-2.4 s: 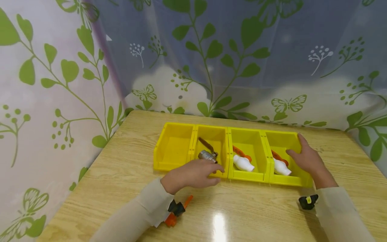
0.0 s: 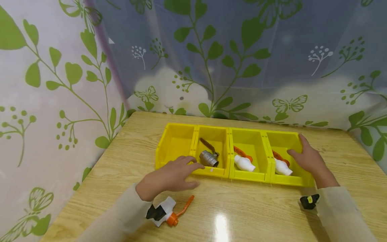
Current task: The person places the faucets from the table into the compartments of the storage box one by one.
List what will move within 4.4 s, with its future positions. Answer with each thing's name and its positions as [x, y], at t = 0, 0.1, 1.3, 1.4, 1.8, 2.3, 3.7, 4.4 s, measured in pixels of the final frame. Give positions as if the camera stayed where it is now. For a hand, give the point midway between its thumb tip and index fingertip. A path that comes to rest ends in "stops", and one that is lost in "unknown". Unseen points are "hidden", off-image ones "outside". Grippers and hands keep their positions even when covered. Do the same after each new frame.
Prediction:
white plastic faucet with orange handle: [167, 213] [167, 213] [167, 213] [167, 213] [168, 215] [168, 215] [171, 210] [172, 202]
left hand: [202, 174] [200, 175] [187, 213] [187, 214] [184, 215] [185, 214] [187, 205] [190, 193]

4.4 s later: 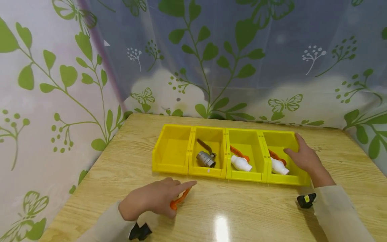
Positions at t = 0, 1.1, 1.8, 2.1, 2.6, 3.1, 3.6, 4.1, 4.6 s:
white plastic faucet with orange handle: [168, 203] [169, 193] [169, 191] [169, 189] [168, 187] [168, 184] [167, 178] [167, 171] [166, 163]
left hand: [187, 194] [186, 185] [184, 184] [184, 182] [183, 179] [183, 176] [181, 169] [181, 162] [180, 154]

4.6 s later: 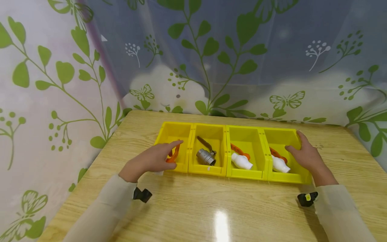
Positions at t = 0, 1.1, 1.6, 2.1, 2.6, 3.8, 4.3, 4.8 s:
white plastic faucet with orange handle: [166, 161] [169, 151] [172, 147] [174, 147] [175, 151] [178, 154] stops
left hand: [180, 152] [183, 140] [182, 133] [183, 132] [183, 135] [183, 145] stops

